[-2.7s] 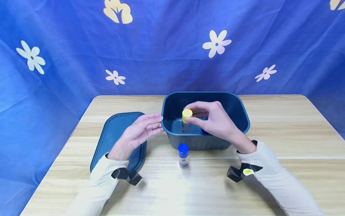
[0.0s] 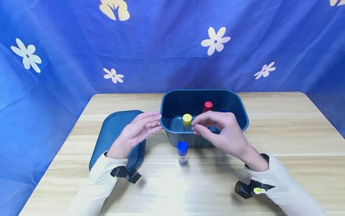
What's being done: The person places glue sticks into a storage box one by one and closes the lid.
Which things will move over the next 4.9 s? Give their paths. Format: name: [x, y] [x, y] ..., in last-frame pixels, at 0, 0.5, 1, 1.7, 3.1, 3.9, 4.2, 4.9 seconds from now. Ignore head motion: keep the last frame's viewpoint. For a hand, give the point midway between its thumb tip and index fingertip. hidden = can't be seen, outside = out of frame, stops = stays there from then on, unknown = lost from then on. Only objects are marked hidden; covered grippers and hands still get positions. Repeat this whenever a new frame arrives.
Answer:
blue-capped glue stick: [182, 154] [182, 154] [182, 154] [182, 153] [188, 147] [188, 133] [189, 130] [192, 123]
right hand: [185, 128] [181, 141] [172, 149] [172, 149] [177, 142] [178, 125] [179, 121] [184, 113]

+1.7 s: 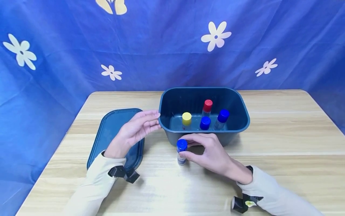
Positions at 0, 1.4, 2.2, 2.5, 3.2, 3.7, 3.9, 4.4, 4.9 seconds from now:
blue-capped glue stick: [182, 152] [188, 147] [187, 133] [188, 130] [191, 123] [195, 112] [197, 108] [198, 99] [200, 95]
right hand: [171, 148] [176, 142] [177, 124] [178, 120] [183, 112] [189, 101] [191, 96] [193, 88] [194, 84]

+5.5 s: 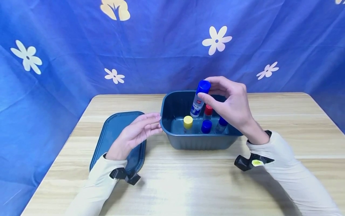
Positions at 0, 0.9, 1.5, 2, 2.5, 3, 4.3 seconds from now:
blue-capped glue stick: [200, 100] [194, 107] [194, 111] [194, 115] [194, 116] [193, 114] [192, 113]
left hand: [152, 117] [152, 118] [150, 118] [151, 118] [150, 118] [152, 117] [85, 137]
right hand: [194, 88] [184, 100] [183, 103] [183, 109] [182, 111] [181, 108] [241, 111]

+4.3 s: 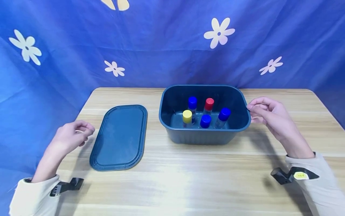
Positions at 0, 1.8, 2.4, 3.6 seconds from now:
dark teal box lid: [120, 137] hidden [121, 115] [140, 81]

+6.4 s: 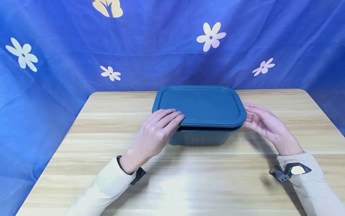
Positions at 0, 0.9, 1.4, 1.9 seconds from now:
left hand: [173, 119] [176, 128] [162, 97] unknown
right hand: [235, 106] [225, 100] [218, 100] unknown

